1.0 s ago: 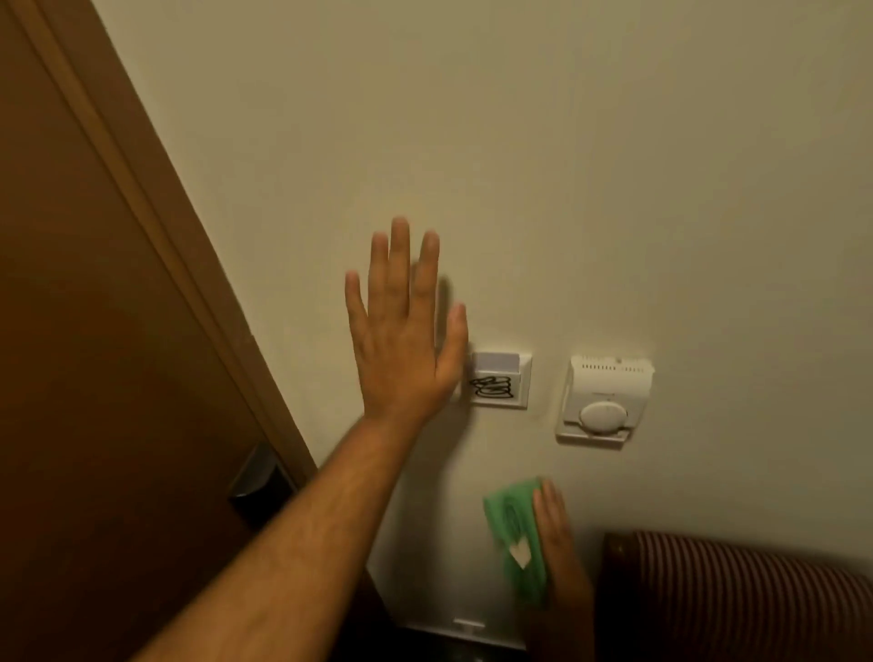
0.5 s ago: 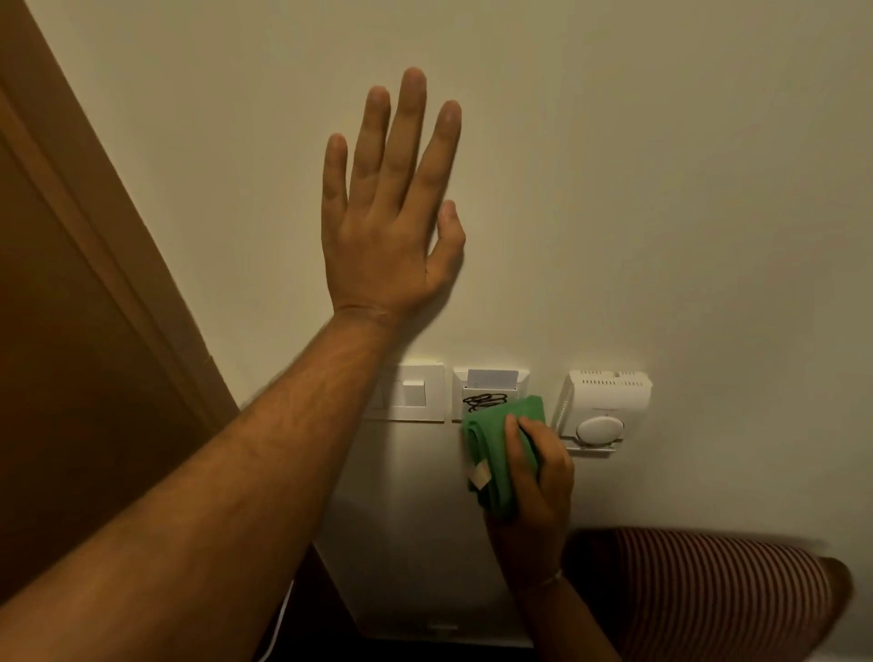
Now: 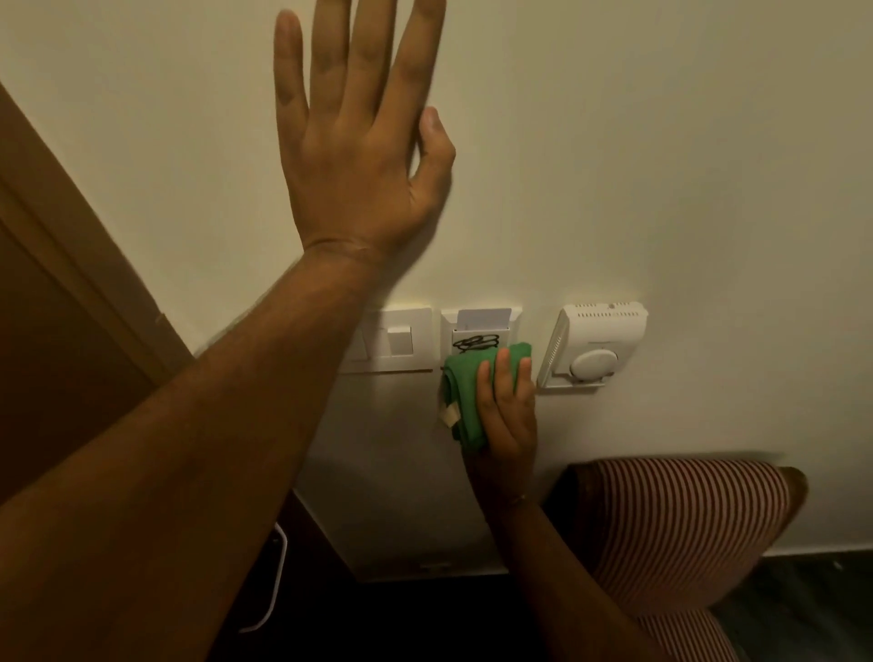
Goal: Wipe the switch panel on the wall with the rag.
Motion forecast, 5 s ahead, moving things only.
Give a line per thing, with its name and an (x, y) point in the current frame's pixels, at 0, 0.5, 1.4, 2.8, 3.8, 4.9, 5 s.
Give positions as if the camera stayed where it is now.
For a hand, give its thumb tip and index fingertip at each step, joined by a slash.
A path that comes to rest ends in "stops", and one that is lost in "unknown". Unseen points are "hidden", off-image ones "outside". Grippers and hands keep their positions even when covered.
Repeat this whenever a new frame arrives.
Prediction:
green rag: (480, 392) (466, 393) (487, 391) (503, 377) (462, 382) (470, 379) (478, 381)
left hand: (414, 99)/outside (410, 104)/(379, 18) (411, 103)/(386, 44) (414, 111)/(396, 97) (414, 95)/outside (410, 99)/outside (406, 98)/outside
right hand: (464, 394)/(494, 359) (436, 403)/(476, 358) (463, 392)/(506, 358) (474, 379)/(509, 345) (436, 389)/(463, 346) (441, 381)/(469, 348) (452, 379)/(478, 346)

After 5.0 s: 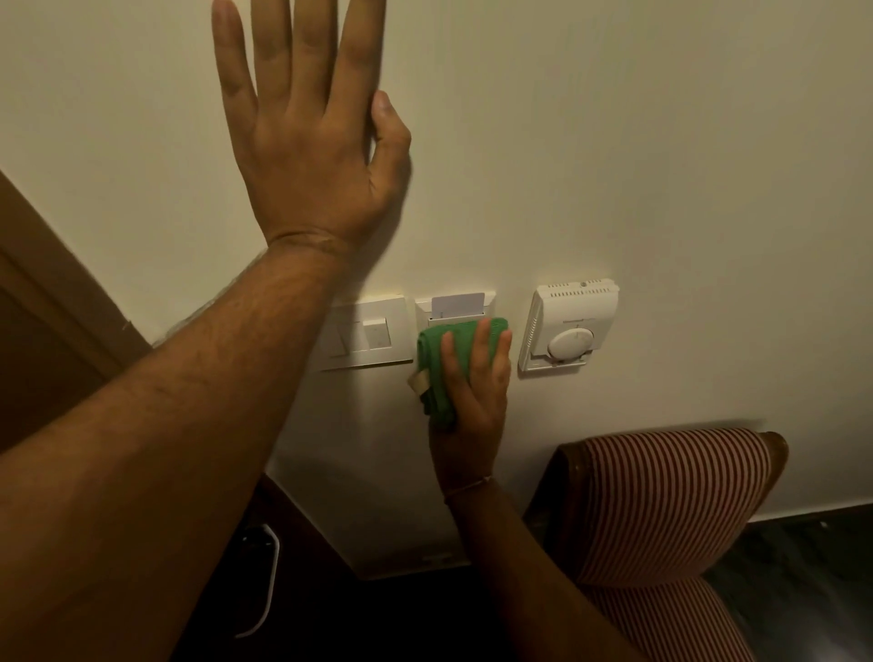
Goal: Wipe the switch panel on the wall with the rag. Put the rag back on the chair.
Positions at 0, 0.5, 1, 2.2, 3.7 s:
green rag: (458, 369) (464, 362) (450, 387) (428, 368) (632, 332)
left hand: (359, 84)/outside (358, 87)/outside (356, 86)/outside (357, 86)/outside (508, 416)/(472, 344)
right hand: (433, 369)/(456, 333) (442, 361)/(466, 329) (434, 387)/(449, 355) (427, 370)/(434, 328) (631, 358)/(648, 277)

